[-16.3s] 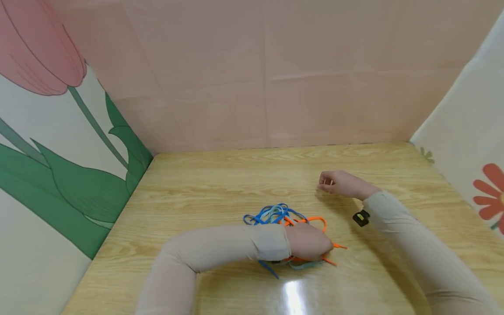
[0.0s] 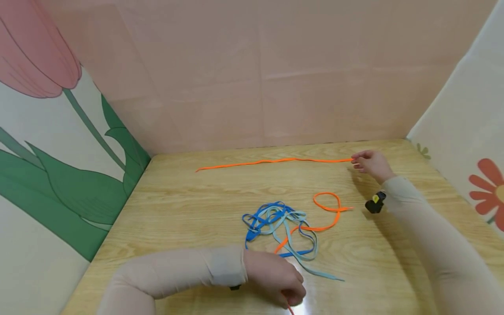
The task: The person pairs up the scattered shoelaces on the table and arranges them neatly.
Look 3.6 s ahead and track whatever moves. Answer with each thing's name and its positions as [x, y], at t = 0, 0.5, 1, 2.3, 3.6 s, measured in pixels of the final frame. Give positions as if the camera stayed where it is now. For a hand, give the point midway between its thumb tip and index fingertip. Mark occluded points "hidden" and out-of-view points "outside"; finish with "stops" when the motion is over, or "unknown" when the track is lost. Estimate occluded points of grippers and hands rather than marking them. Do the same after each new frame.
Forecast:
orange shoelace: [319, 230] [318, 229] [303, 232] [310, 251] [304, 245]
dark blue shoelace: [257, 224] [257, 224] [257, 224] [268, 226] [270, 227]
left hand: [296, 304] [285, 191] [275, 182] [275, 183] [249, 147]
right hand: [363, 157] [358, 158] [324, 246] [311, 231] [377, 161]

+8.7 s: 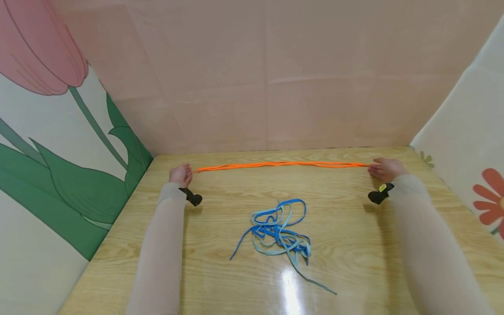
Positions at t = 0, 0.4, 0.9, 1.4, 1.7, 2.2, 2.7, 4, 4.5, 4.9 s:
light blue shoelace: [282, 238] [282, 238] [282, 238] [282, 238] [283, 238] [283, 238] [283, 238] [282, 231] [275, 227] [275, 226]
left hand: [197, 164] [206, 158] [259, 165] [282, 205] [287, 207] [285, 206] [287, 204] [258, 141] [237, 122] [249, 139]

